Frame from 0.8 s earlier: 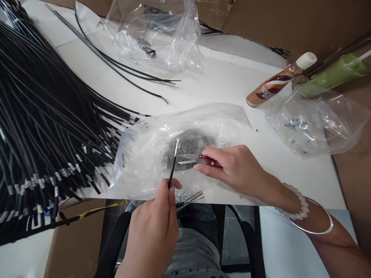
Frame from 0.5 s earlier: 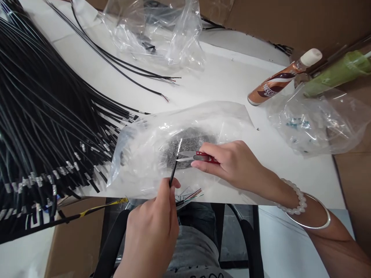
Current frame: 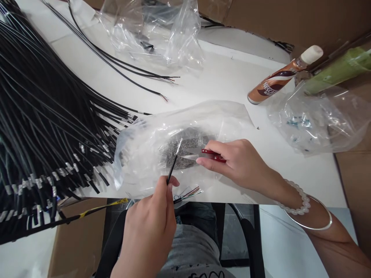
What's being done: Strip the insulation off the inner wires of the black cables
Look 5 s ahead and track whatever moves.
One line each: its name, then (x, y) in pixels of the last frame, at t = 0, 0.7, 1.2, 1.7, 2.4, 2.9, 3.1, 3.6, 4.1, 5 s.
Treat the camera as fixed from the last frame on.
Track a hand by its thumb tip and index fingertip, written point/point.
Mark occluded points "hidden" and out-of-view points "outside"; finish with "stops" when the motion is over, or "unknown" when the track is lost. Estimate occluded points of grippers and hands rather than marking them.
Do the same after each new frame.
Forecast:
black cable with stripped ends: (171, 171) (171, 171) (172, 173) (177, 167) (177, 169) (176, 169) (171, 171) (172, 171) (172, 174) (173, 177)
red-handled thread snips: (204, 155) (202, 148) (197, 155) (181, 176) (174, 181) (184, 180) (199, 171) (201, 160) (197, 161) (200, 155)
left hand: (170, 189)/(175, 186) (173, 188)/(178, 186) (172, 190)/(177, 188) (169, 195)/(175, 195) (172, 192)/(174, 213) (172, 191)/(177, 199) (172, 185)/(178, 186) (172, 187)/(179, 193) (175, 185)/(183, 193) (171, 176)/(177, 190)
right hand: (197, 161)/(213, 161) (195, 154)/(206, 156) (192, 160)/(186, 151) (192, 162)/(184, 160) (187, 162)/(186, 162) (195, 161)/(188, 165) (205, 166)/(191, 162) (198, 170)/(204, 159) (191, 166)/(199, 166) (193, 159)/(203, 164)

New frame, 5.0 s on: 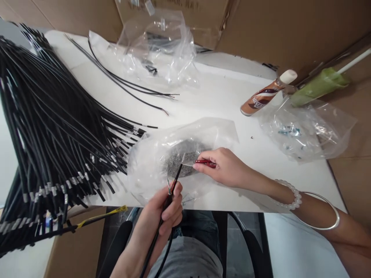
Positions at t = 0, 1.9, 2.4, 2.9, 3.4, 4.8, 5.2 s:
red-handled thread snips: (199, 163) (190, 159) (193, 159) (193, 159) (194, 156) (198, 165) (196, 158)
left hand: (173, 183)/(178, 196) (186, 184)/(187, 182) (185, 185)/(188, 183) unknown
right hand: (193, 167)/(202, 171) (187, 163)/(195, 165) (190, 163)/(199, 166) (190, 163)/(197, 164) (189, 159)/(200, 164) (193, 169)/(206, 172) (189, 166)/(195, 161)

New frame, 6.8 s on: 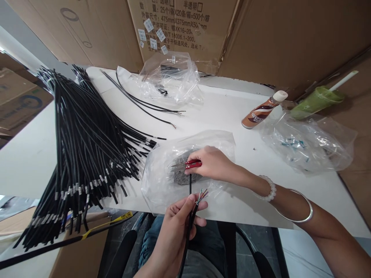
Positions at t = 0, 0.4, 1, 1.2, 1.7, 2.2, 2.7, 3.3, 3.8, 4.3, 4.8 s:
black cable with stripped ends: (190, 192) (188, 191) (188, 191) (189, 191) (187, 189) (185, 188) (178, 185) (185, 193) (186, 188) (185, 184) (184, 180)
red-handled thread snips: (187, 165) (201, 164) (205, 170) (205, 170) (205, 165) (202, 166) (204, 162) (205, 171) (208, 180) (203, 177) (202, 176)
left hand: (197, 192)/(203, 196) (196, 192)/(203, 195) (196, 191)/(201, 194) (198, 192)/(202, 194) (194, 189)/(201, 192) (194, 188)/(200, 191) (185, 189)/(193, 193) (183, 186)/(197, 186) (190, 193)/(193, 183) unknown
right hand: (183, 173)/(191, 170) (194, 174)/(194, 165) (200, 176)/(200, 174) (200, 174)/(203, 177) (200, 170)/(200, 171) (197, 171)/(197, 171) (198, 169)/(195, 161) (201, 177)/(197, 169) (204, 185)/(200, 178) (200, 183)/(198, 174) (199, 179)/(197, 176)

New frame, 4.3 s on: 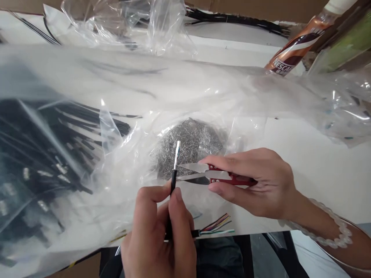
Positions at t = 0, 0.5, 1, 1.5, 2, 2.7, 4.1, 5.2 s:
black cable with stripped ends: (177, 192) (175, 183) (176, 183) (175, 184) (177, 183) (172, 186) (175, 189) (180, 194)
red-handled thread snips: (214, 175) (210, 171) (211, 169) (211, 169) (215, 164) (225, 173) (224, 180) (229, 181)
right hand: (210, 188)/(202, 170) (205, 179)/(201, 172) (205, 175)/(201, 175) (206, 175)/(210, 185) (208, 168)/(213, 180) (220, 187)/(214, 182) (217, 190)/(215, 185) (225, 196)/(217, 184)

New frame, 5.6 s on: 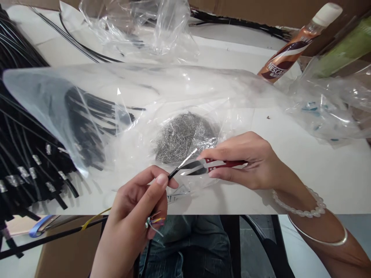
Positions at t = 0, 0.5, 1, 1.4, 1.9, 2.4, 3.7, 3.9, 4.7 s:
black cable with stripped ends: (171, 176) (165, 171) (166, 171) (166, 175) (166, 180) (167, 181) (163, 170) (164, 168) (167, 158)
red-handled thread snips: (211, 166) (206, 165) (204, 166) (206, 170) (206, 174) (206, 177) (200, 165) (199, 162) (199, 156)
left hand: (167, 173)/(174, 186) (160, 170)/(167, 182) (167, 174)/(166, 184) (162, 180)/(164, 187) (159, 183)/(165, 194) (163, 177)/(170, 192) (161, 174)/(168, 182) (160, 172)/(169, 179) (167, 161)/(170, 172)
right hand: (208, 179)/(200, 164) (201, 174)/(198, 160) (201, 175)/(200, 160) (203, 180)/(203, 165) (207, 181)/(205, 165) (211, 181)/(210, 169) (196, 172)/(194, 165) (196, 172)/(191, 168) (193, 162)/(189, 159)

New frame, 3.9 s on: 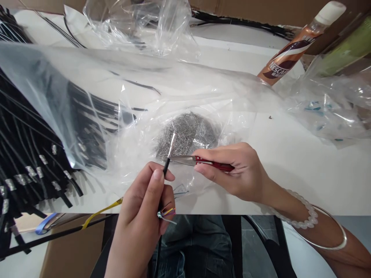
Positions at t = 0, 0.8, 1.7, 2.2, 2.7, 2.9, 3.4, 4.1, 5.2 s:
black cable with stripped ends: (166, 168) (169, 157) (170, 159) (169, 158) (167, 159) (166, 160) (168, 162) (170, 161) (172, 161)
left hand: (162, 171)/(171, 178) (169, 161)/(172, 172) (170, 164)/(174, 175) (172, 167)/(171, 174) (166, 163)/(172, 175) (164, 163)/(176, 175) (166, 167)/(175, 178) (168, 163)/(177, 178) (170, 168)/(175, 179)
right hand: (198, 171)/(193, 167) (194, 161)/(190, 158) (194, 164)/(190, 162) (195, 159)/(193, 159) (196, 167)/(196, 166) (196, 170)/(196, 167) (196, 168)/(196, 167) (198, 166)/(201, 169) (196, 168)/(198, 170)

